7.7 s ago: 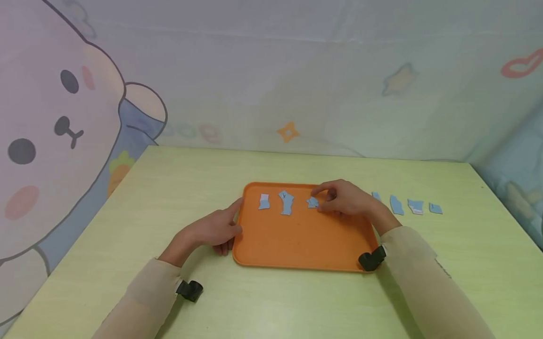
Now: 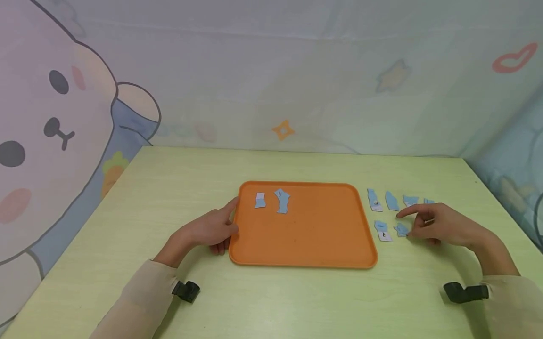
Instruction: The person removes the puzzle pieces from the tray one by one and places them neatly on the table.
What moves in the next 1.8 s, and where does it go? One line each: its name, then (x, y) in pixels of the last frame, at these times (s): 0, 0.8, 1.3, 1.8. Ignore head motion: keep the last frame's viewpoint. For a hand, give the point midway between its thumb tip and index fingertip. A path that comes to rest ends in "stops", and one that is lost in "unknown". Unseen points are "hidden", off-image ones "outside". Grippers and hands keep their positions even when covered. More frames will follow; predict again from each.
right hand: (393, 222) (376, 209) (360, 205) (345, 203)

